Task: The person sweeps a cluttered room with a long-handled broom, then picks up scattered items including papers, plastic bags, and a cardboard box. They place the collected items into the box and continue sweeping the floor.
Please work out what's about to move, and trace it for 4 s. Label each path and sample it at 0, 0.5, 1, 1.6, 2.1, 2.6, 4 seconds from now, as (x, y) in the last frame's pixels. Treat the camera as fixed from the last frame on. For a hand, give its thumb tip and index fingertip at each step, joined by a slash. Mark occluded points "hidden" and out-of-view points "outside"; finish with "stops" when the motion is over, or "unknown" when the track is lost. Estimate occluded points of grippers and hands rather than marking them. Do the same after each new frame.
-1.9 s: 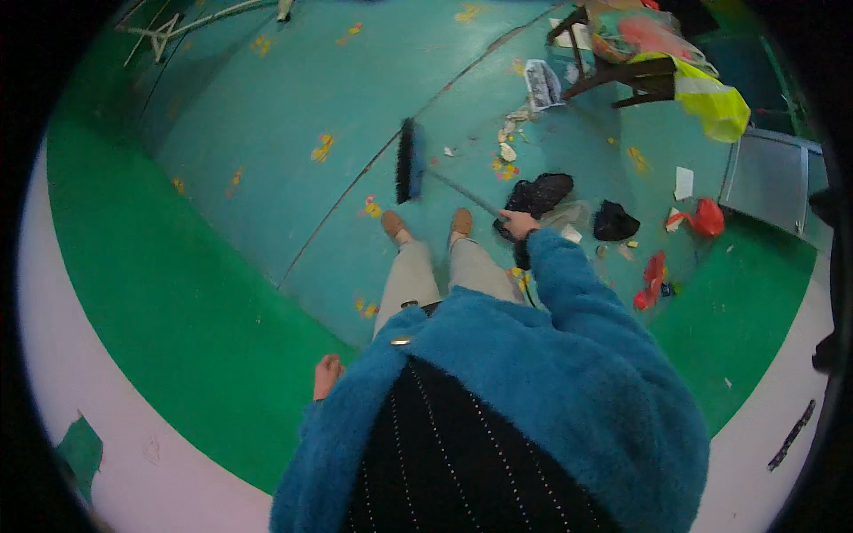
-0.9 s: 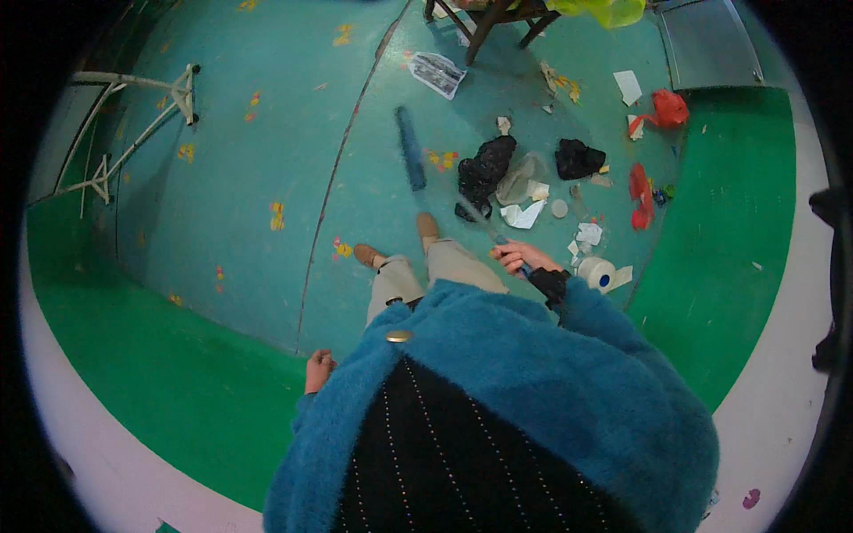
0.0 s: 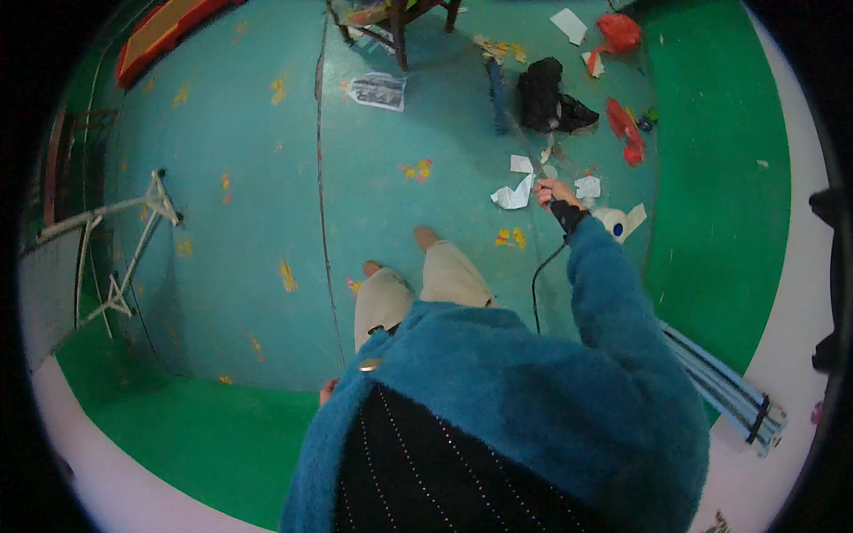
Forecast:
blue long-handled broom: (498, 99) (504, 186) (461, 343) (478, 190) (524, 184) (530, 243) (599, 278)
large black plastic bag: (538, 93) (541, 71) stops
left hand: (340, 381)/(340, 377) (265, 324)/(267, 321) (228, 258)/(232, 254) (240, 243)/(238, 246) (259, 195)/(255, 195) (282, 98)/(275, 104) (375, 100)/(372, 95)
right hand: (539, 180)/(540, 183) (502, 300)/(496, 305) (462, 360)/(460, 368) (457, 225)/(441, 218) (474, 281)/(473, 276) (475, 248)/(476, 256) (564, 269)/(565, 269)

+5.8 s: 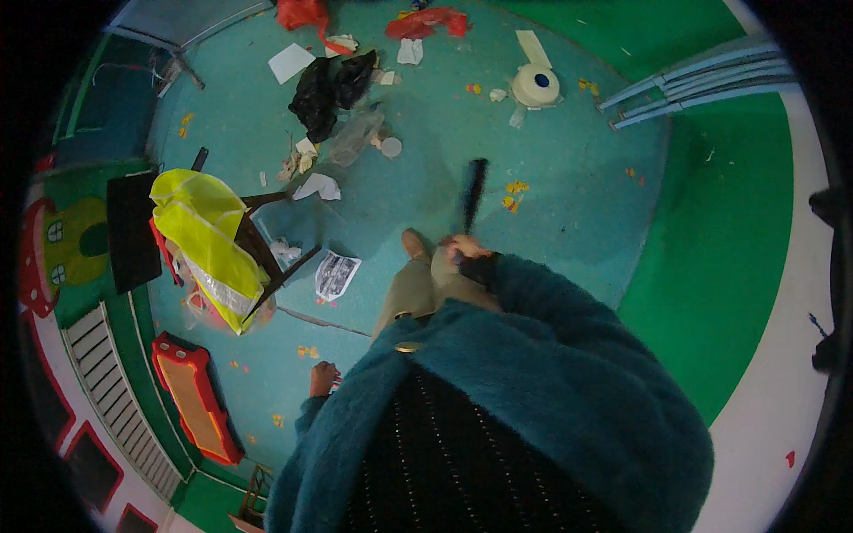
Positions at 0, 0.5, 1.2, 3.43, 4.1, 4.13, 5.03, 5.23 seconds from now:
blue long-handled broom: (473, 195) (424, 130) (550, 110) (427, 90) (410, 103) (409, 103) (465, 61) (499, 29)
large paper roll: (536, 87) (536, 87) (536, 87) (554, 78) (565, 63) stops
small red and white tube: hidden hidden hidden hidden hidden hidden (567, 88) (583, 47)
left hand: (337, 364)/(336, 370) (332, 335)/(327, 340) (455, 176)/(450, 175) (380, 122)/(365, 123) (353, 149)/(336, 148) (352, 145)/(334, 144) (414, 86)/(394, 83) (461, 45)/(452, 45)
right hand: (455, 265)/(447, 260) (472, 208)/(476, 214) (583, 168)/(587, 172) (568, 87)/(566, 84) (526, 134)/(527, 133) (523, 135)/(525, 134) (568, 88)/(562, 88) (590, 48)/(582, 45)

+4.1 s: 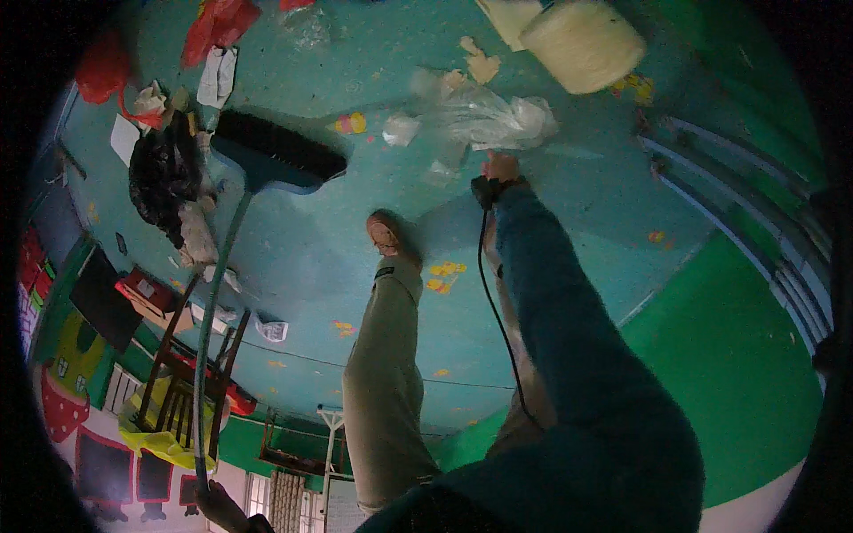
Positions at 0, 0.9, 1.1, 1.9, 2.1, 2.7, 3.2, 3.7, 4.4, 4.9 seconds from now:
blue long-handled broom: (261, 167) (247, 189) (172, 302) hidden hidden hidden hidden hidden hidden hidden
small red and white tube: hidden (541, 207) (560, 395) hidden hidden hidden hidden hidden hidden hidden
left hand: (204, 492)/(194, 483) (195, 478)/(180, 466) (188, 500)/(178, 484) outside unknown
right hand: (481, 161)/(488, 150) (540, 217)/(529, 201) (605, 408)/(576, 365) unknown

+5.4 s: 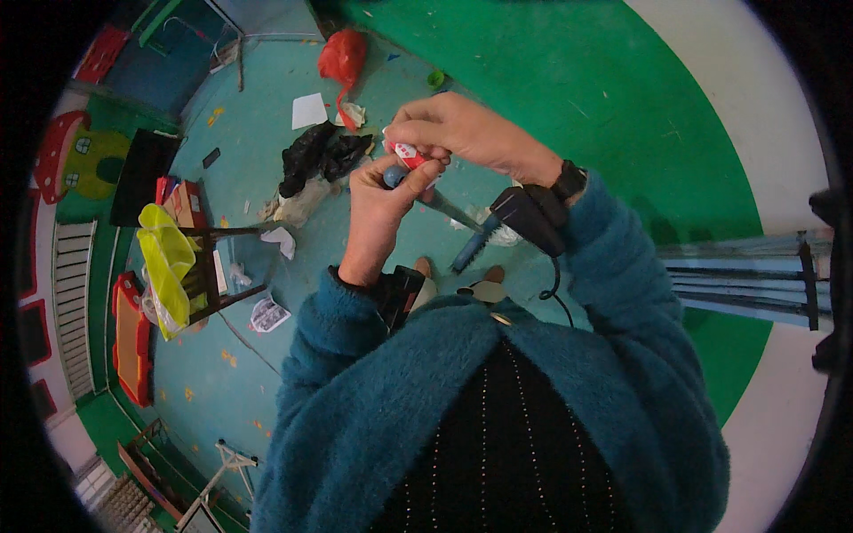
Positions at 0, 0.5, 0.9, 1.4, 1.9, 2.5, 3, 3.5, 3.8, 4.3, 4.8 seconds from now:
blue long-handled broom: (475, 240) (460, 242) (451, 233) (452, 225) (454, 196) (554, 288) (558, 282) (463, 185) (517, 185) (526, 182) (508, 156)
small red and white tube: (408, 155) (415, 162) (419, 181) (443, 193) (374, 210) (346, 283) hidden hidden hidden hidden hidden
cream paper strip: (528, 184) (528, 184) (528, 184) (528, 184) (528, 184) (528, 184) (528, 184) (528, 184) (528, 184) (502, 158) (471, 133)
clear plastic wrapper: (500, 232) (500, 232) (500, 232) (500, 232) (500, 232) (500, 232) (500, 232) (407, 171) (379, 177) stops
left hand: (434, 166)/(437, 171) (441, 178)/(438, 178) (417, 175)/(436, 183) (457, 200)/(460, 210) (383, 206)/(390, 193) (342, 265)/(349, 275) (335, 323)/(341, 331) (337, 339)/(341, 345) (341, 329)/(347, 336) (340, 327)/(345, 335) (314, 268)/(319, 275)
right hand: (388, 132)/(398, 150) (396, 139)/(408, 156) (402, 158)/(403, 171) (442, 233)/(437, 240) (522, 268)/(515, 272) (570, 340)/(568, 343) (536, 302)/(526, 305) (482, 236)/(487, 247) (525, 273)/(525, 275) (538, 260)/(537, 262) (514, 209)/(505, 199)

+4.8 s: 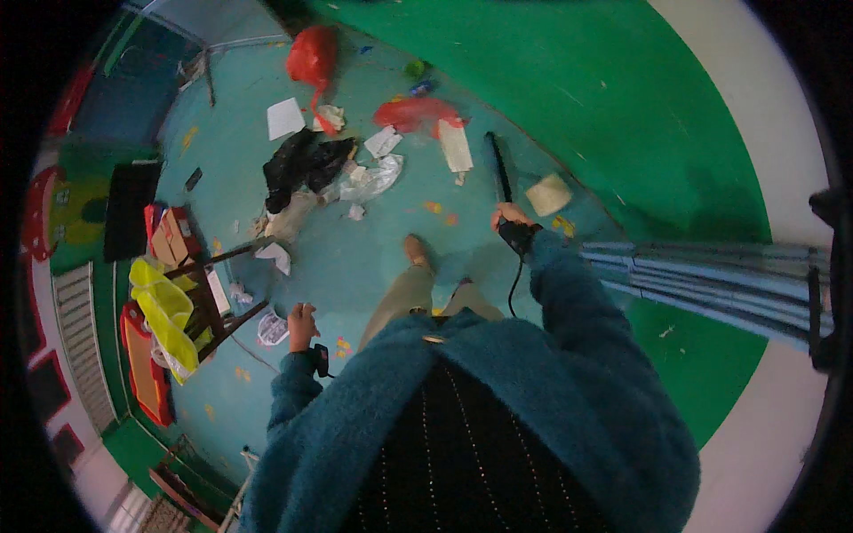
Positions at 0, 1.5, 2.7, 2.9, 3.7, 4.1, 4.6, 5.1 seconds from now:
blue long-handled broom: (498, 168) (364, 101) (409, 274) (381, 236) (401, 351) (362, 317) (285, 222) (260, 246)
small red and white tube: hidden (389, 322) (532, 361) (536, 357) (534, 355) (536, 339) (473, 337) (455, 348)
large black plastic bag: (287, 165) (287, 165) (287, 165) (287, 165) (287, 165) (287, 165) (281, 172) (252, 170)
flat red plastic bag: (416, 115) (349, 100) stops
cream paper strip: (454, 145) (327, 117) (337, 133) stops
translucent grayish plastic bag: (292, 216) (292, 216) (292, 216) (292, 216) (292, 216) (292, 216) (283, 205) (275, 181)
left hand: (308, 305)/(314, 310) (386, 315)/(395, 316) (525, 360)/(533, 355) (530, 356)/(538, 351) (529, 352)/(536, 347) (527, 338)/(534, 332) (467, 333)/(475, 328) (446, 346)/(454, 339)
right hand: (508, 227)/(497, 217) (424, 86)/(432, 87) (420, 193)/(425, 187) (397, 167)/(402, 161) (421, 278)/(421, 267) (352, 270)/(352, 264) (279, 137)/(282, 131) (282, 186)/(284, 180)

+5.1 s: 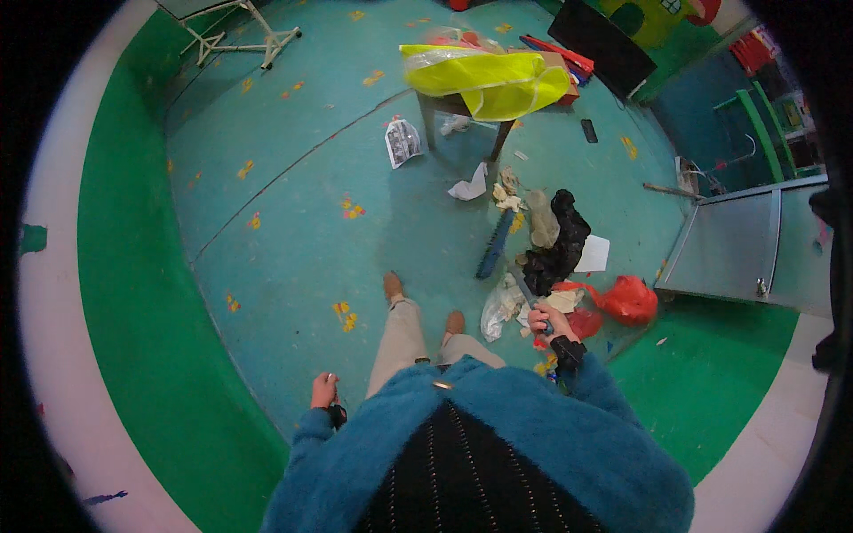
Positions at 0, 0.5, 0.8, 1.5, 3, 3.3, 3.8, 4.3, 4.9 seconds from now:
blue long-handled broom: (497, 244) (343, 178) (313, 170) (296, 151) (477, 183) (378, 163) (455, 181) (514, 176) (311, 141)
small red and white tube: (329, 378) (292, 328) (276, 329) hidden (273, 304) (269, 291) (285, 295) (306, 254) hidden
black and white printed paper: (403, 141) (403, 141) (403, 141) (403, 141) (535, 187) stops
left hand: (334, 372)/(337, 379) (294, 322)/(299, 330) (278, 324)/(283, 331) (298, 341)/(304, 348) (276, 298)/(279, 305) (273, 287)/(277, 295) (289, 290)/(291, 299) (308, 253)/(317, 247) (337, 186)/(341, 172)
right hand: (537, 303)/(541, 309) (429, 244)/(430, 251) (373, 233)/(375, 232) (336, 175)/(335, 169) (516, 255)/(518, 251) (438, 226)/(441, 223) (519, 247)/(520, 253) (553, 249)/(552, 253) (331, 162)/(328, 168)

